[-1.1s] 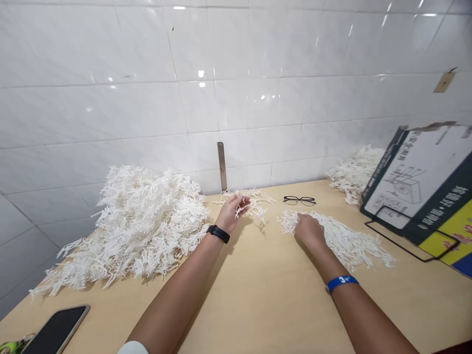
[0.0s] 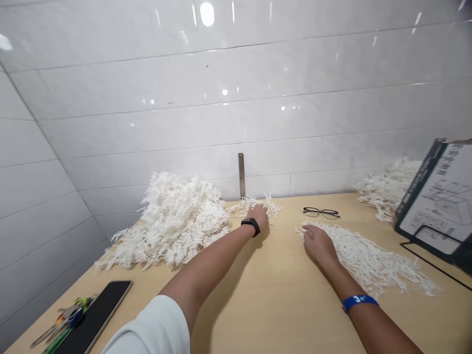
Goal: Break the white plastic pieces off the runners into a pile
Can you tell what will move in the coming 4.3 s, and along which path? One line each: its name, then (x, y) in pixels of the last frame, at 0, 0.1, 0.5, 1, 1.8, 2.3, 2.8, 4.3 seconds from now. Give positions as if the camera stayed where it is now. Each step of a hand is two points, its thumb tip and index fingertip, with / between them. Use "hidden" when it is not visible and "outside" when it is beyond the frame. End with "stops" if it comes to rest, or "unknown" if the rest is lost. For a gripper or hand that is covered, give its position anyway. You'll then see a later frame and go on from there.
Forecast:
branched white plastic runner with pieces: hidden hidden hidden hidden (235, 259) (262, 307) (319, 345) (267, 227)
left hand: (267, 216)/(269, 214) (271, 230)/(271, 226) (301, 317)/(295, 285) (232, 242)/(236, 245) (214, 233)/(223, 230) (215, 234)/(221, 230) (248, 250)/(251, 247) (320, 292)/(317, 270)
right hand: (308, 231)/(302, 226) (305, 231)/(300, 226) (265, 242)/(265, 244) (226, 242)/(231, 236) (249, 281)/(259, 297) (311, 350)/outside (353, 315)/(361, 333) (349, 325)/(330, 289)

